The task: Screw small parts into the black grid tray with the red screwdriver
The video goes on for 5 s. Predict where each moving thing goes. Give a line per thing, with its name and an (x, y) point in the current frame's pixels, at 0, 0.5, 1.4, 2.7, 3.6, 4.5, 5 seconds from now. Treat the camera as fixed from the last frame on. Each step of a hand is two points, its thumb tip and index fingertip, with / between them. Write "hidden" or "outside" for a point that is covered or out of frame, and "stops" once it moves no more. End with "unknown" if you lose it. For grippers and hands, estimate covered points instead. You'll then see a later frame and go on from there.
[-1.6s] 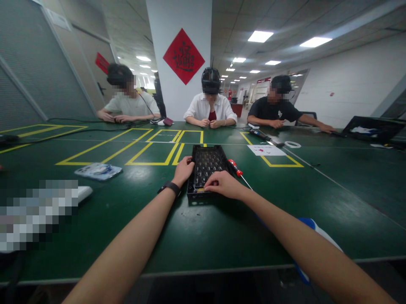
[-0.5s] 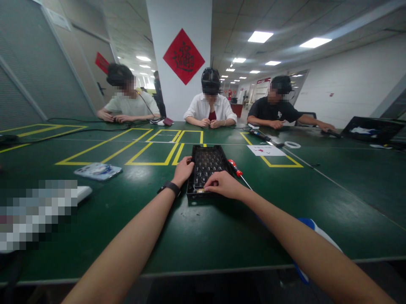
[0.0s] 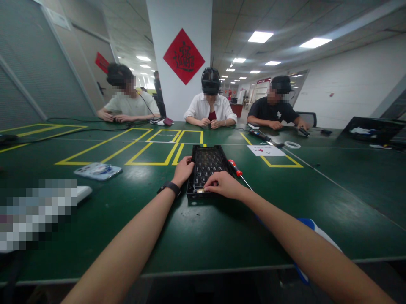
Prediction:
red and black screwdriver: (238, 172) (238, 172) (238, 172) (238, 172) (244, 149) (225, 157) (224, 158)
left hand: (192, 163)/(193, 157) (192, 163)/(193, 157) (192, 163)/(192, 157) (192, 163)/(192, 158) (194, 162)/(194, 157) (204, 168)/(211, 173) unknown
right hand: (205, 189)/(205, 189) (206, 190)/(205, 189) (198, 171)/(198, 171) (198, 189)/(197, 190) (238, 146)/(237, 154) (221, 158)/(222, 155) (221, 157)/(222, 154)

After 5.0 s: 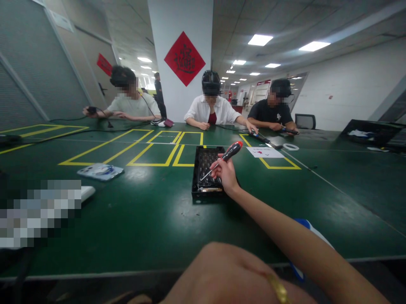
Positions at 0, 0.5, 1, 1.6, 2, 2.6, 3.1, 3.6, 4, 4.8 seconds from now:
red and black screwdriver: (221, 161) (232, 156) (223, 157) (222, 160) (224, 158) (219, 156) (219, 155) (222, 158) (218, 156) (218, 157)
right hand: (219, 159)/(220, 157) (222, 157)/(223, 156) (221, 158)/(219, 158) (218, 160)/(217, 160) (219, 159)/(219, 159) (217, 160)/(214, 156) stops

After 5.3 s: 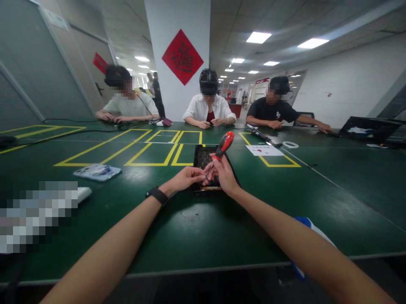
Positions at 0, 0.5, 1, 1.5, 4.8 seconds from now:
left hand: (208, 179)/(209, 181) (207, 178)/(208, 179) (208, 181)/(205, 179) (208, 183)/(206, 183) (209, 174)/(209, 171)

